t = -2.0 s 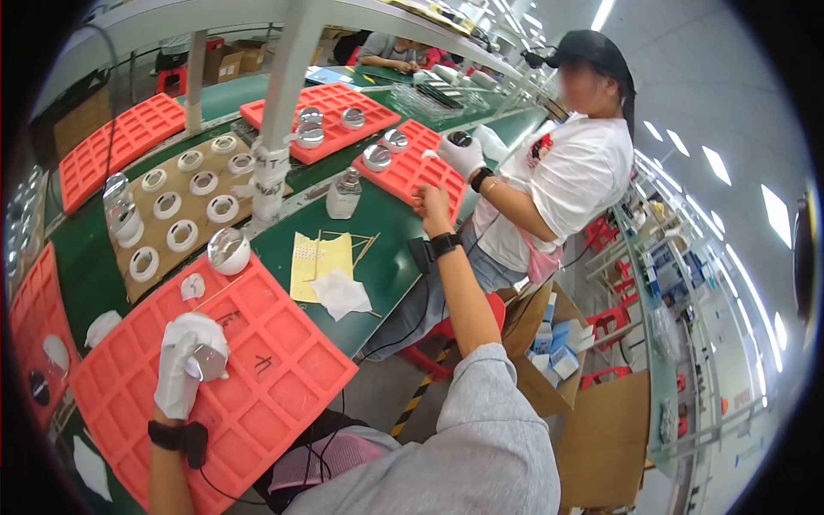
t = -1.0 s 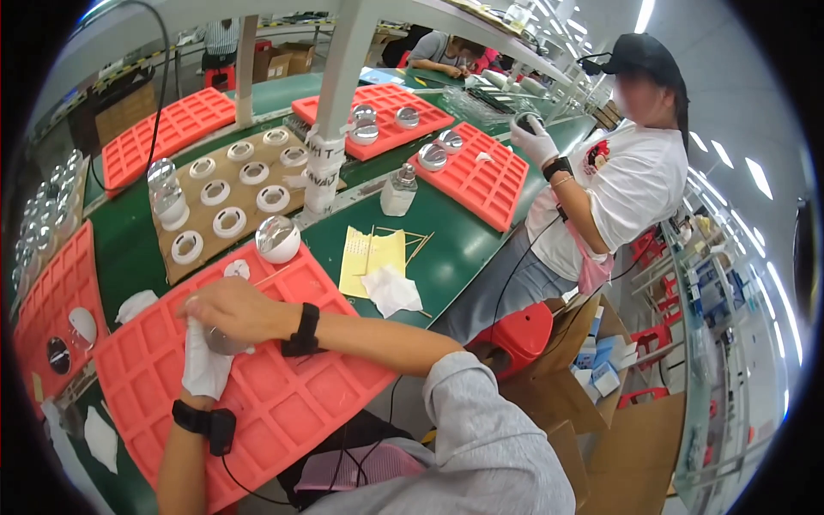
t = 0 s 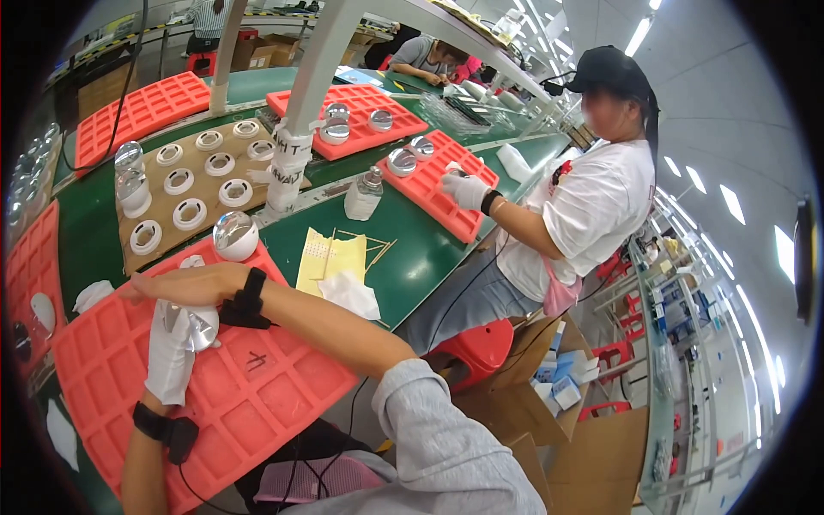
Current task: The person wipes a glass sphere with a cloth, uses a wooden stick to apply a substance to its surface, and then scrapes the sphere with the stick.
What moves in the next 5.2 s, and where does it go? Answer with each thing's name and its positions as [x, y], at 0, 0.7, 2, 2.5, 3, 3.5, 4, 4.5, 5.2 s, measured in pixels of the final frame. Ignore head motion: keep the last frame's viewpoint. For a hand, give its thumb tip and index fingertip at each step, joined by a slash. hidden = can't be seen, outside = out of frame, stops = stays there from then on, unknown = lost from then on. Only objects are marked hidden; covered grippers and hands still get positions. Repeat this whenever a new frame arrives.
glass sphere with white base: [197, 327] hidden [195, 300] [196, 322] [198, 345] [171, 319] [186, 334] [204, 349] [189, 347]
white wiping cloth: hidden [172, 328] [177, 276] [169, 288] [161, 300] [153, 312] [200, 298] [243, 286] [345, 233]
left hand: [175, 305]/[184, 283] [141, 298]/[179, 272] [159, 288]/[205, 276] [215, 311]/[206, 284] [193, 314]/[205, 322] [168, 313]/[176, 298] [197, 345]/[199, 321] [182, 301]/[221, 320] [174, 305]/[209, 325]
right hand: [137, 288]/[131, 297] [155, 337]/[156, 309] [185, 234]/[151, 258] [154, 376]/[112, 305] [124, 313]/[118, 277] [156, 328]/[134, 275] [148, 386]/[114, 330] [239, 230]/[196, 239] [361, 188]/[338, 154]

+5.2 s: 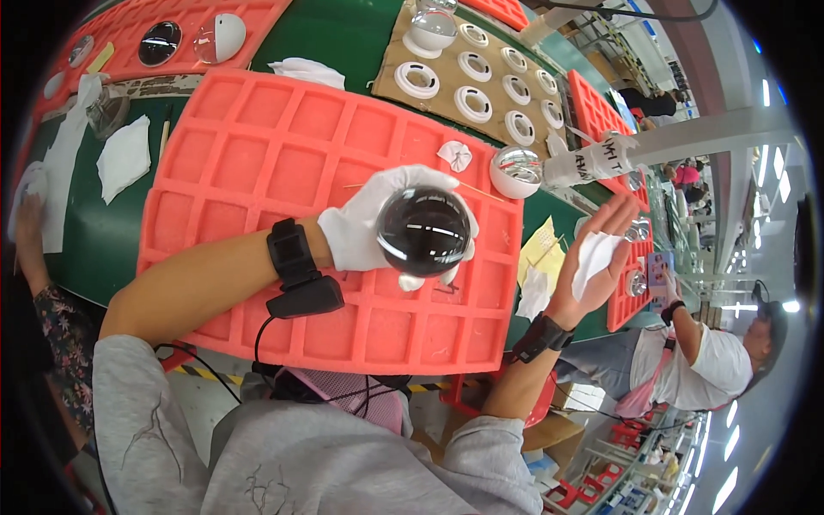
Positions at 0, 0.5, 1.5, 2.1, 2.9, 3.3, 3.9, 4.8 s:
glass sphere with white base: [422, 230] [417, 196] [458, 204] [614, 273] [619, 253] [627, 269] [629, 317] [632, 302]
white wiping cloth: [592, 261] [551, 269] hidden hidden hidden hidden hidden hidden
left hand: [447, 183]/[468, 235] [425, 151]/[460, 192] [406, 138]/[442, 161] [449, 234]/[449, 254] [442, 240]/[436, 266] [437, 243]/[434, 266] [438, 237]/[422, 260] [423, 223]/[409, 252]
right hand: [634, 248]/[638, 207] [593, 245]/[578, 210] [394, 242]/[454, 164] [588, 272]/[621, 264] [609, 243]/[621, 266] [621, 257]/[627, 276] [623, 307]/[629, 320] [622, 303]/[630, 311]

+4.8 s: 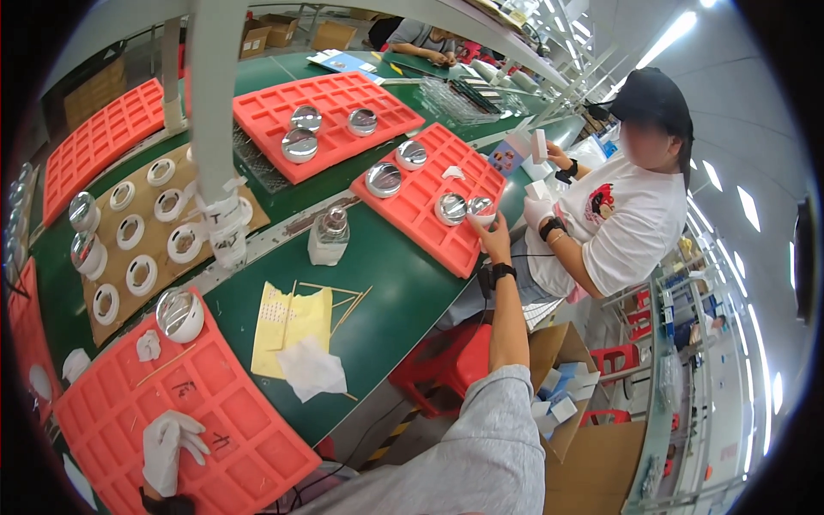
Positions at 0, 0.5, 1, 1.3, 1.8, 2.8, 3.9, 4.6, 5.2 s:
glass sphere with white base: [482, 210] [458, 223] hidden hidden hidden hidden hidden hidden hidden
glass sphere with white base: [179, 315] [179, 315] [179, 315] [179, 315] [179, 315] [179, 315] [179, 315] [162, 425] [157, 424]
white wiping cloth: hidden [334, 325] [173, 399] [172, 392] [172, 396] [177, 407] [210, 272] [181, 336] [176, 331]
left hand: [170, 418]/[192, 432] [170, 418]/[195, 431] [167, 406]/[168, 388] [164, 398]/[157, 392] [157, 402]/[149, 388] [172, 410]/[171, 403] [164, 345]/[147, 319] [190, 445]/[158, 390] [185, 450]/[160, 404]
right hand: [471, 222]/[491, 216] [317, 330]/[305, 307] [171, 401]/[147, 390] [173, 393]/[148, 379] [178, 403]/[149, 381] [185, 406]/[154, 388] [216, 259]/[209, 259] [194, 331]/[180, 314] [203, 340]/[177, 318]

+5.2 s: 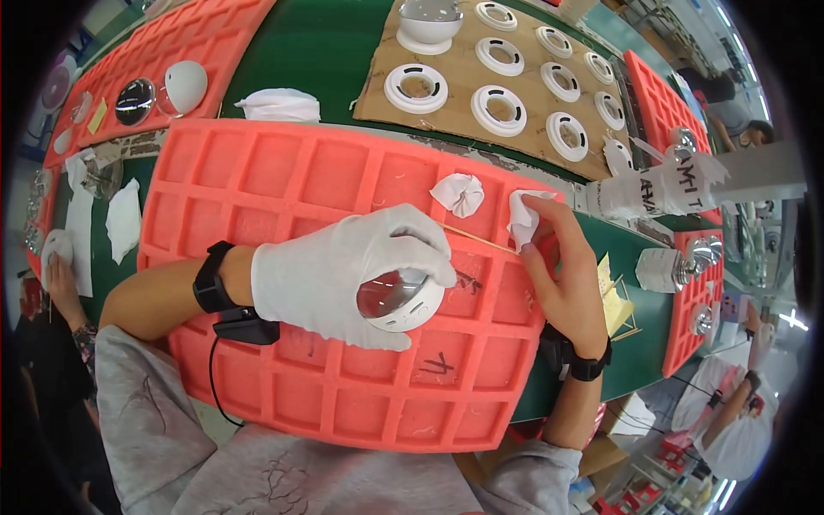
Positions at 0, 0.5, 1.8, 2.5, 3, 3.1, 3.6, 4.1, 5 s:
thin wooden stick: [471, 237] [471, 237] [466, 220] [477, 220] [466, 221] [464, 217] [628, 220] [543, 234] [505, 204]
left hand: [398, 343]/[447, 281] [406, 341]/[452, 283] [397, 328]/[444, 260] [395, 317]/[440, 256] [394, 318]/[437, 257] [395, 320]/[441, 260] [398, 330]/[434, 270] [400, 329]/[432, 274] [401, 331]/[430, 281]
right hand: [532, 249]/[530, 202] [536, 248]/[530, 206] [534, 248]/[528, 216] [547, 251]/[532, 213] [505, 242]/[481, 207] [492, 238]/[467, 207] [586, 169]/[566, 156] [592, 215]/[521, 266] [497, 197]/[455, 254]

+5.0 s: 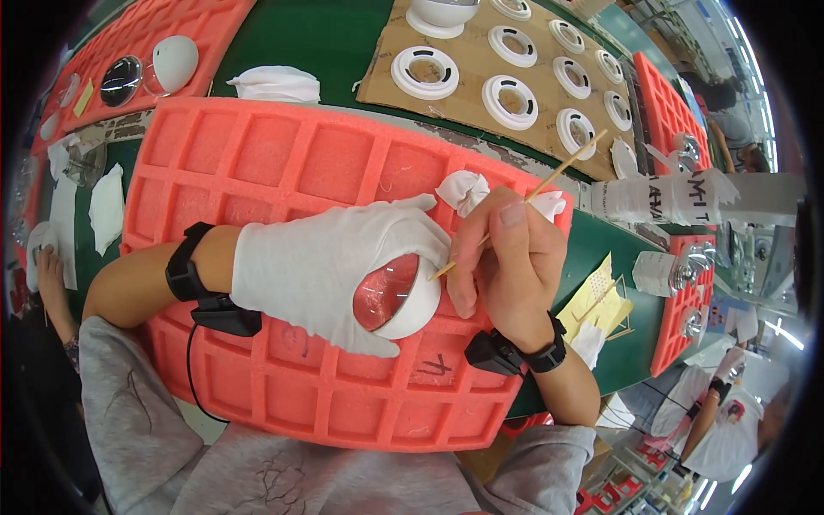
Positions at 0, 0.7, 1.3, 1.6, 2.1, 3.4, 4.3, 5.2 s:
glass sphere with white base: [397, 295] [400, 286] [400, 284] [404, 286] [401, 281] [421, 295] stops
thin wooden stick: [519, 203] [532, 205] [538, 215] [543, 214] [526, 241] [506, 247] [514, 279] [512, 268]
left hand: [405, 332]/[436, 281] [382, 333]/[444, 258] [382, 321]/[453, 251] [387, 318]/[443, 265] [394, 325]/[445, 253] [405, 316]/[421, 277] [407, 319]/[420, 279] [411, 322]/[418, 282]
right hand: [518, 199]/[466, 255] [537, 193]/[483, 246] [554, 198]/[493, 249] [547, 212]/[485, 263] [512, 245]/[455, 278] [492, 256]/[463, 272] [439, 289]/[445, 287] [469, 290]/[452, 285]

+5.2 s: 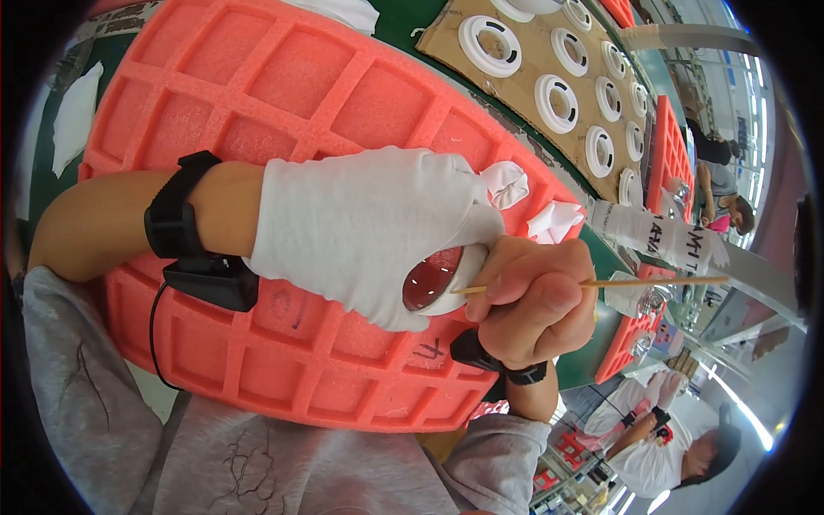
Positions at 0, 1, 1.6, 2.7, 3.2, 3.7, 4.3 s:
thin wooden stick: [588, 285] [573, 309] [568, 333] [539, 358] [538, 355] [530, 344] [519, 373]
left hand: [425, 302]/[442, 262] [420, 311]/[456, 256] [414, 309]/[459, 249] [425, 312]/[423, 284] [421, 310]/[424, 275] [415, 319]/[414, 277] [416, 316]/[416, 282]
right hand: [563, 302]/[505, 281] [507, 333]/[478, 287] [514, 361]/[471, 299] [458, 335]/[482, 301] [456, 338]/[471, 298] [455, 322]/[465, 285] [449, 330]/[475, 297]

